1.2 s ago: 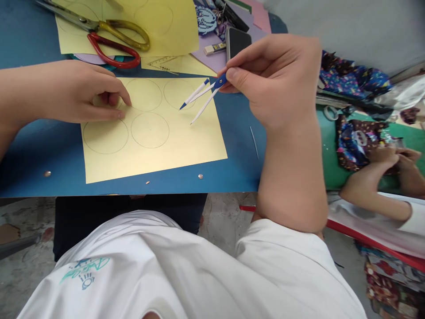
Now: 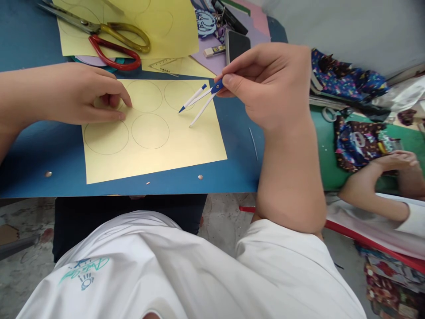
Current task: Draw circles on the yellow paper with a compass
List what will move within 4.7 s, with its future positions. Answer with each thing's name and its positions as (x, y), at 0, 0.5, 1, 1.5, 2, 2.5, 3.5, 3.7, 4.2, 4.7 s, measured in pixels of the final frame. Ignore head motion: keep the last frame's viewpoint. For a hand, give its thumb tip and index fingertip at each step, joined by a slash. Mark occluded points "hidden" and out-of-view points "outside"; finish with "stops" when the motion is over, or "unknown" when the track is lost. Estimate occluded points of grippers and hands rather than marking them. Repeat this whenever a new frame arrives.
blue and white drawing compass: (203, 98) (202, 98) (200, 99) (199, 109) (184, 115) (201, 102) (187, 123) (180, 110) (194, 103) (204, 124)
left hand: (127, 114)/(123, 111) (132, 115)/(123, 111) (130, 115)/(123, 111) (133, 113)/(124, 110) (123, 116)/(126, 113) (122, 114)/(129, 111) (126, 116)/(132, 110) (125, 117)/(133, 111) (123, 114)/(132, 111) (126, 116)/(128, 110)
right hand: (214, 78)/(216, 80) (211, 76)/(215, 79) (214, 78)/(211, 80) (214, 91)/(210, 85) (183, 97)/(188, 106) (214, 85)/(220, 96) (181, 97)/(209, 113) (165, 69)/(198, 95) (195, 70)/(208, 100) (206, 99)/(231, 119)

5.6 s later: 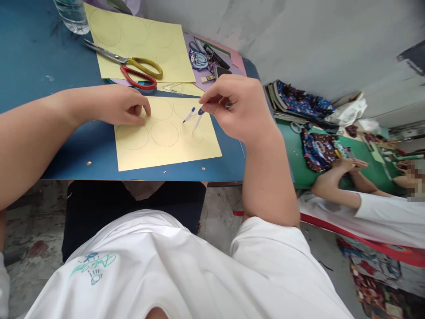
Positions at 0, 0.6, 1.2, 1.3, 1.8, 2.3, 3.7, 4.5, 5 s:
blue and white drawing compass: (195, 116) (199, 119) (198, 113) (204, 115) (206, 131) (192, 115) (196, 112) (171, 103) (163, 105)
left hand: (145, 121)/(146, 119) (145, 120)/(147, 118) (145, 121)/(146, 118) (147, 122)/(147, 118) (149, 124)/(147, 119) (147, 124)/(146, 120) (142, 122)/(142, 119) (158, 121)/(156, 107) (152, 112)/(144, 112)
right hand: (196, 106)/(199, 111) (193, 112)/(194, 116) (197, 100)/(211, 102) (204, 104)/(218, 107) (198, 120)/(221, 130) (180, 85)/(205, 96) (186, 101)/(203, 110) (161, 76)/(171, 114) (162, 86)/(161, 117)

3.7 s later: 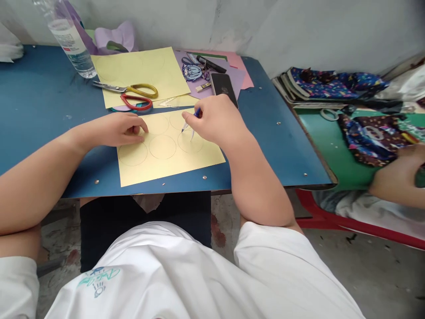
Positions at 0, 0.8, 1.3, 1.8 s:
blue and white drawing compass: (191, 123) (160, 122) (156, 124) (150, 114)
left hand: (143, 140)/(145, 136) (154, 138)/(153, 125) (149, 131)/(143, 131) unknown
right hand: (180, 115)/(197, 121) (143, 104)/(164, 131) (145, 112)/(156, 134) (140, 116)/(168, 128)

